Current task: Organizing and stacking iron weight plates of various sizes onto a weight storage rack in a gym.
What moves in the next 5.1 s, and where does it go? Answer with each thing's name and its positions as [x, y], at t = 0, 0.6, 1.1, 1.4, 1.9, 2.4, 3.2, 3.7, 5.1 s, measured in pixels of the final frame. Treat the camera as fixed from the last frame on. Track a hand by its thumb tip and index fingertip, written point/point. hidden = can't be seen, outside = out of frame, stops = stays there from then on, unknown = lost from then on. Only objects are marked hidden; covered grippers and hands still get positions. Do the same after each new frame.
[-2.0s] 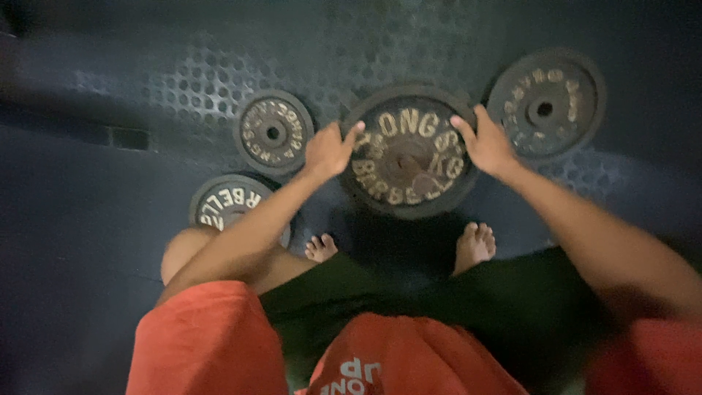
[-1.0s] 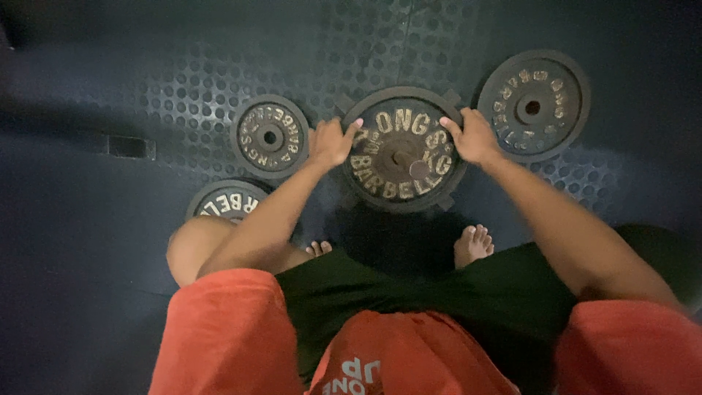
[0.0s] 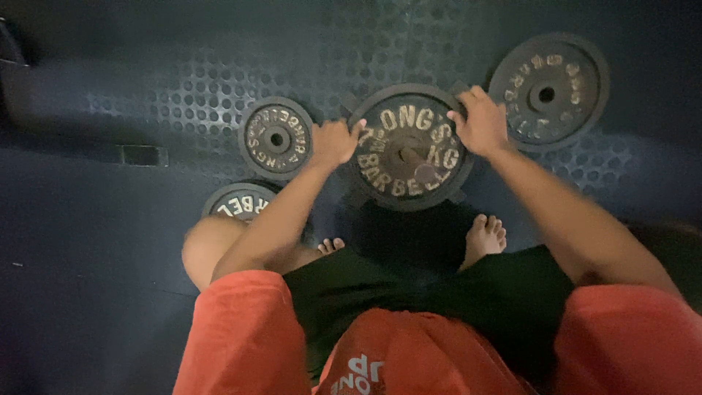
7.5 kg iron plate with white lettering: [241, 205] [241, 205] [241, 205] [241, 205] [241, 205] [241, 205] [241, 205] [244, 224] [276, 242]
left hand: [360, 124]/[344, 127] [364, 124]/[342, 135] [364, 125]/[346, 123] [362, 124]/[348, 123] [362, 133]/[351, 136] [365, 139]/[355, 146] [345, 138]/[336, 135] [232, 222]/[214, 216] [255, 262]/[254, 263]
right hand: [453, 112]/[458, 102] [457, 115]/[459, 104] [451, 116]/[455, 106] [450, 119]/[457, 114] [442, 123]/[457, 116] [448, 134]/[463, 126] [456, 107]/[466, 107] [474, 209]/[480, 218] [308, 254]/[294, 242]

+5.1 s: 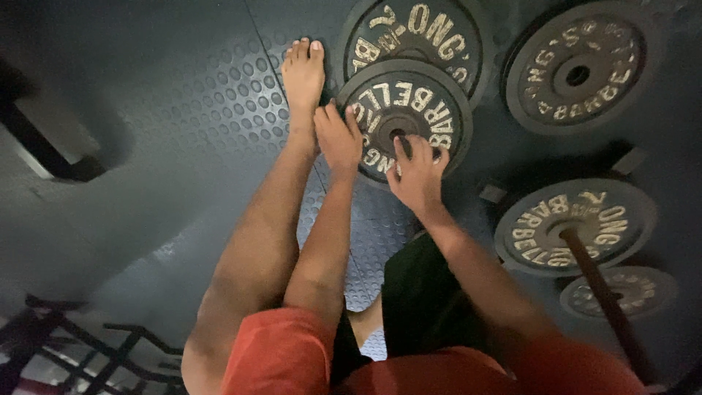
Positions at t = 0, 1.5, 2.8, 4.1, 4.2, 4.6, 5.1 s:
7.5 kg iron plate with white lettering: [401, 125] [404, 238] [413, 322] outside outside outside outside
left hand: [327, 68]/[319, 61] [350, 274]/[349, 227] [400, 282]/[415, 253] outside outside outside/[545, 375] outside
right hand: [395, 162]/[399, 135] [387, 286]/[384, 268] [409, 275]/[424, 271] outside outside outside outside

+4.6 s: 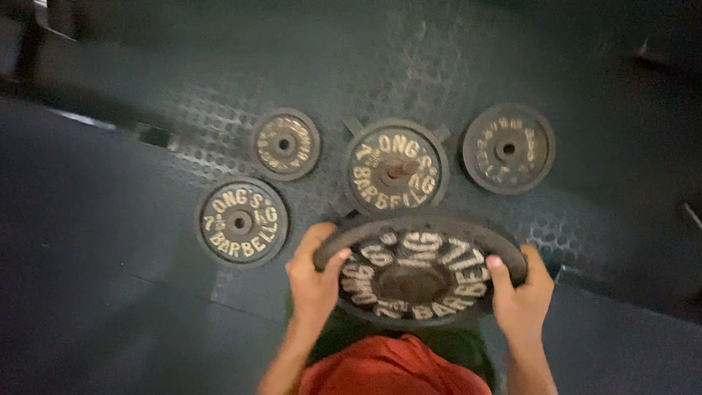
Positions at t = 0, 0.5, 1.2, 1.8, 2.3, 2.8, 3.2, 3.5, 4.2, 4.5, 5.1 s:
7.5 kg iron plate with white lettering: [417, 272] [424, 166] [412, 169] [394, 173] [399, 165] [402, 165] [398, 168] [399, 170] [394, 187] [398, 181] [427, 173]
left hand: [347, 248]/[338, 243] [353, 120]/[341, 146] [350, 123]/[345, 144] [358, 142]/[347, 151] [384, 124]/[371, 111] [427, 144]/[433, 132] [430, 140]/[430, 135] [431, 150]/[427, 140] [420, 166]/[420, 155] [429, 168]/[429, 153] [409, 159]/[408, 137]
right hand: [496, 260]/[506, 268] [496, 134]/[511, 142] [473, 142]/[480, 153] [442, 152]/[445, 164] [435, 156]/[443, 167] [439, 147]/[451, 144] [438, 156]/[444, 153] [436, 157]/[446, 153] [426, 170]/[441, 175] [436, 161]/[448, 172] [466, 159]/[486, 154]

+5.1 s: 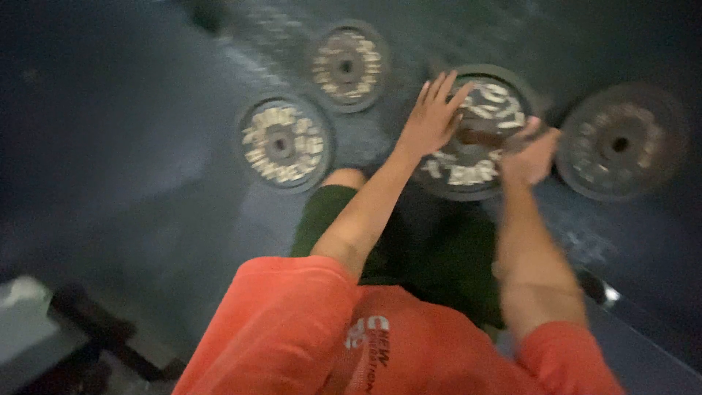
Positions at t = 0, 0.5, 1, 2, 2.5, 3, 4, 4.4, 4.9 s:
7.5 kg iron plate with white lettering: [474, 134] [445, 130] stops
7.5 kg iron plate with cream lettering: [283, 143] [283, 143] [267, 145] [288, 125] [292, 142] [321, 207] [330, 209] [349, 199] [345, 195]
left hand: [458, 112]/[467, 85] [209, 205]/[207, 195] [229, 173]/[229, 165] [240, 153]/[223, 147] [239, 155]/[226, 143] [289, 228]/[270, 218] [318, 225]/[299, 205] [319, 190]/[311, 176] [318, 179]/[314, 173]
right hand: [528, 129]/[555, 129] [393, 191]/[396, 189] [270, 165]/[246, 131] [276, 123]/[242, 91] [283, 153]/[252, 98] [326, 233]/[330, 211] [360, 227]/[364, 215] [369, 218]/[383, 210] [371, 203]/[388, 201]

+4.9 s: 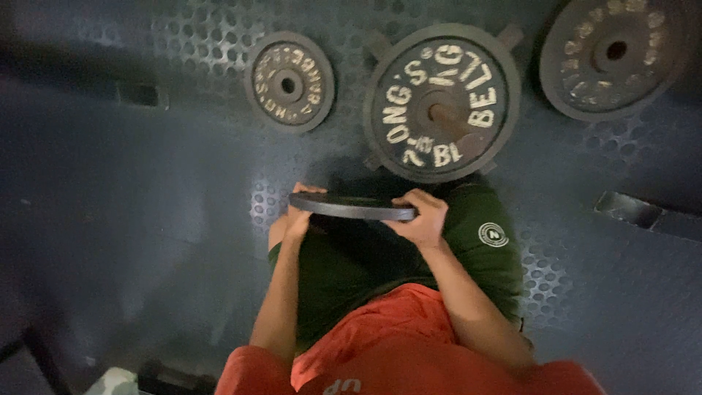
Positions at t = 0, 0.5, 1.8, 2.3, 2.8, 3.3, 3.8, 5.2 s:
7.5 kg iron plate with cream lettering: [352, 206] [398, 260] [469, 129] [458, 119] [447, 109] [450, 97] [443, 103] [438, 107]
left hand: [319, 199]/[314, 193] [328, 280]/[292, 260] [344, 102]/[350, 150] [353, 89]/[357, 134] [369, 88]/[365, 112] [481, 34]/outside [460, 44]/[427, 26] [458, 64]/[456, 39]
right hand: [377, 215]/[395, 205] [467, 244]/[492, 243] [612, 46]/[603, 79] [563, 53]/[573, 87] [510, 57]/[528, 85] [499, 47]/[522, 63] [470, 55]/[498, 59] [461, 69]/[487, 57]

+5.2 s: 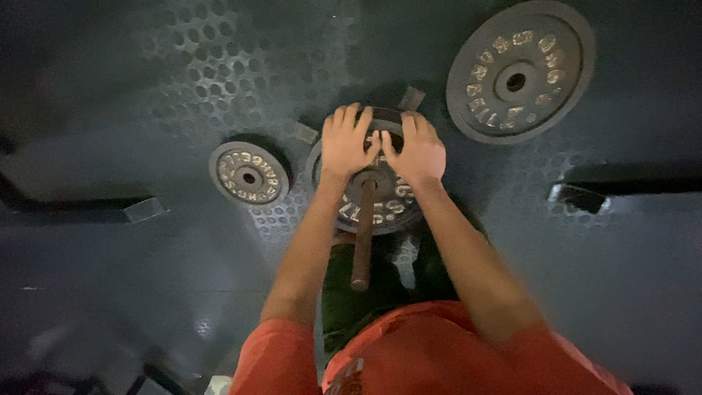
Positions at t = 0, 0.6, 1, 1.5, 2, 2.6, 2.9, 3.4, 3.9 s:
medium iron plate with faded lettering: [519, 77] [519, 77] [519, 77] [519, 77] [521, 64] [515, 73] [513, 90] [504, 137] [497, 145]
left hand: [378, 134]/[370, 112] [378, 128]/[364, 113] [380, 127]/[365, 111] [378, 126]/[365, 109] [373, 116]/[361, 104] stops
right hand: [382, 135]/[402, 116] [393, 131]/[411, 119] [394, 132]/[413, 123] [396, 134]/[411, 116] [529, 65]/outside [515, 67]/[534, 4] [515, 84]/[552, 8] [504, 135]/[571, 89] [493, 137]/[569, 94]

